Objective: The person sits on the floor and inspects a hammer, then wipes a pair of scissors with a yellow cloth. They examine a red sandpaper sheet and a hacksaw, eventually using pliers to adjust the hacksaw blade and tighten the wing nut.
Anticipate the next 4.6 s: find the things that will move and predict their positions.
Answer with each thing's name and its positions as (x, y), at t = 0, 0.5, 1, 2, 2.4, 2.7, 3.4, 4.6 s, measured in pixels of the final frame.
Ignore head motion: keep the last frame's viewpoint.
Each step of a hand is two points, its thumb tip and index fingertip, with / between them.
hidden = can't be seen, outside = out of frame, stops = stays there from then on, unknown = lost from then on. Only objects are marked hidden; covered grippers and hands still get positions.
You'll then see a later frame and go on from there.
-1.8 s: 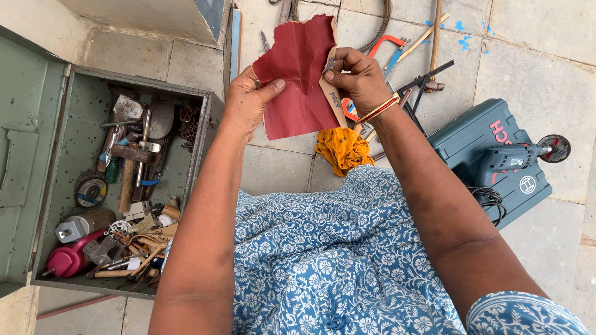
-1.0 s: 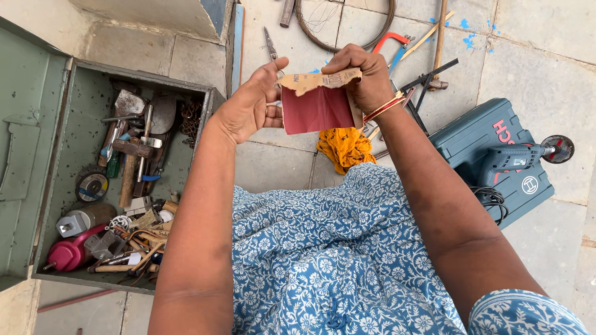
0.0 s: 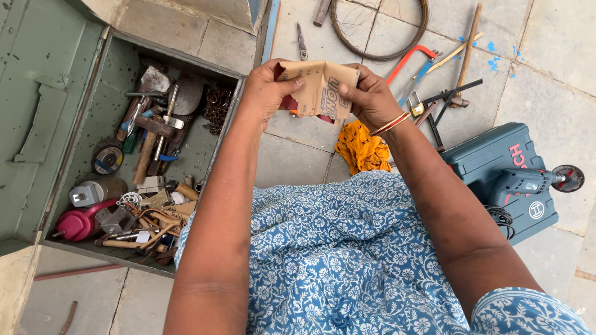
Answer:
red sandpaper sheet with tan backing: (317, 89) (305, 91) (237, 68) (232, 58) stops
orange hacksaw with blue blade: (406, 77) (406, 77) (406, 77) (406, 77) (418, 58) (429, 59) outside (226, 11)
left hand: (304, 80)/(302, 70) (254, 35)/(258, 28) (250, 33)/(244, 22) (305, 103)/(301, 89) (304, 113)/(299, 100) (315, 103)/(312, 89) (272, 21)/(290, 19) (184, 0)/outside
right hand: (343, 87)/(339, 75) (325, 91)/(316, 92) (274, 81)/(272, 81) (378, 115)/(386, 115) (379, 115)/(387, 119) (387, 118)/(389, 121) (333, 89)/(336, 84) (291, 115)/(308, 105)

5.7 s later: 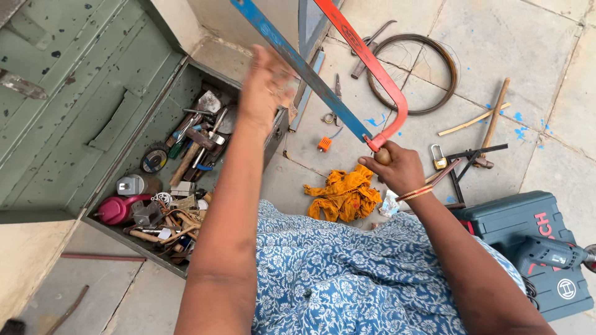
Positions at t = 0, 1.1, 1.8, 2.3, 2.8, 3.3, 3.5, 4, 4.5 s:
orange hacksaw with blue blade: (335, 65) (334, 83) (328, 92) (321, 100) (320, 80) (375, 83) (396, 78) (390, 69) (390, 69)
left hand: (256, 50)/(285, 53) (244, 56)/(249, 42) (240, 57)/(245, 49) (234, 61)/(237, 52) (224, 56)/(231, 43) (340, 100)/(360, 105) (372, 116)/(383, 110) (390, 112)/(392, 108) (396, 122)/(400, 120)
right hand: (362, 162)/(376, 159) (387, 159)/(405, 154) (392, 155)/(409, 156) (392, 151)/(415, 152) (374, 163)/(393, 153) (357, 146)/(374, 139) (366, 141)/(370, 131) (391, 153)/(395, 158) (395, 162)/(396, 164)

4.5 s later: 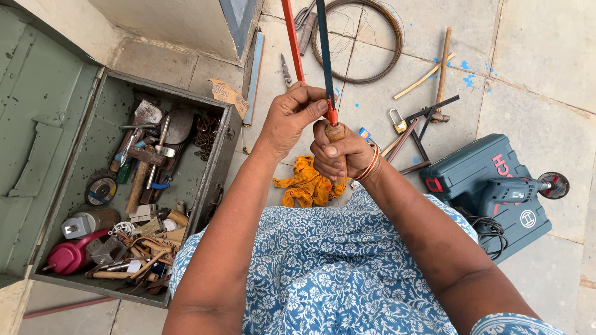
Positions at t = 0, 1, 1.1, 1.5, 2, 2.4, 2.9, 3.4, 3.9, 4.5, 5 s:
orange hacksaw with blue blade: (309, 47) (298, 48) (299, 49) (306, 41) (313, 42) (325, 43) (329, 45) (353, 52) (386, 90) (374, 104) (350, 97)
left hand: (326, 103)/(330, 100) (330, 104)/(327, 101) (331, 106)/(327, 103) (306, 76)/(289, 60) (305, 63)/(323, 84) (322, 71)/(332, 95) (324, 77)/(333, 99) (317, 120)/(314, 135) (331, 160)/(314, 165) (316, 155)/(309, 171) (315, 115)/(297, 82)
right hand: (330, 147)/(333, 148) (328, 128)/(324, 117) (329, 131)/(324, 119) (320, 132)/(322, 126) (316, 144)/(315, 136) (316, 145)/(313, 146) (316, 143)/(312, 138) (408, 71)/(384, 58) (428, 59)/(422, 45) (413, 67)/(427, 54) (370, 83)/(384, 79)

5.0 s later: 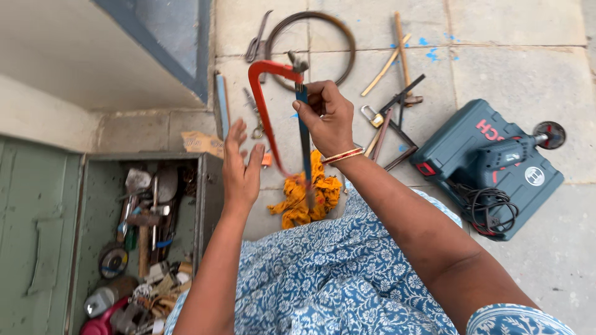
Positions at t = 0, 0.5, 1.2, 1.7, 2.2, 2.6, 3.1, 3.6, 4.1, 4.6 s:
orange hacksaw with blue blade: (284, 121) (243, 153) (236, 164) (239, 169) (258, 175) (258, 169) (266, 169) (260, 164) (253, 158) (254, 160)
left hand: (261, 146)/(237, 122) (234, 126)/(230, 140) (203, 133)/(224, 155) (183, 130)/(216, 149) (240, 135)/(238, 149) (231, 124)/(241, 140) (250, 151)/(254, 142) (252, 142)/(246, 130) (240, 135)/(227, 135) (238, 134)/(227, 133)
right hand: (297, 103)/(306, 95) (252, 150)/(246, 144) (246, 171)/(242, 160) (243, 168)/(242, 156) (258, 158)/(253, 153) (265, 160)/(260, 157) (269, 165)/(264, 156) (260, 159)/(264, 153) (259, 170)/(259, 155) (262, 170)/(267, 164)

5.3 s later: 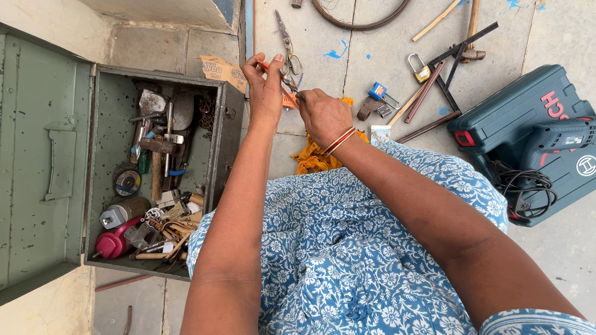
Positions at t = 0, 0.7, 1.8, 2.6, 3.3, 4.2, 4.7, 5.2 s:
orange hacksaw with blue blade: (290, 92) (297, 93) (303, 96) (301, 94) (300, 90) (301, 88) stops
left hand: (279, 59)/(263, 56) (283, 58)/(272, 50) (290, 60)/(270, 53) (288, 61)/(269, 52) (288, 76)/(268, 47) (302, 94)/(276, 44) (303, 96)/(279, 42) (309, 96)/(286, 43)
right hand: (296, 102)/(305, 98) (297, 98)/(303, 82) (312, 99)/(317, 96) (308, 102)/(319, 104) (309, 102)/(319, 103) (308, 103)/(320, 105) (308, 105)/(319, 107) (313, 103)/(321, 103)

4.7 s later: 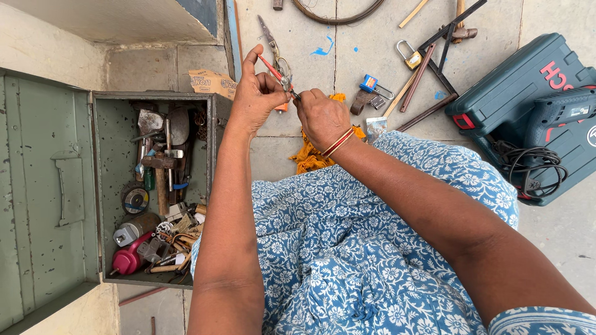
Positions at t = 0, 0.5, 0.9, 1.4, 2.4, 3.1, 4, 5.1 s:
orange hacksaw with blue blade: (288, 88) (292, 87) (296, 82) (298, 90) (295, 88) (297, 82) (296, 88) (302, 98)
left hand: (290, 96)/(259, 45) (296, 95)/(266, 45) (298, 94)/(271, 48) (295, 94)/(270, 44) (293, 92)/(265, 44) (300, 90)/(270, 44) (295, 92)/(269, 42) (304, 87)/(267, 45)
right hand: (296, 105)/(307, 105) (301, 102)/(310, 100) (302, 96)/(309, 95) (299, 106)/(300, 87) (303, 101)/(312, 100) (302, 94)/(306, 95) (295, 102)/(300, 91) (304, 114)/(306, 90)

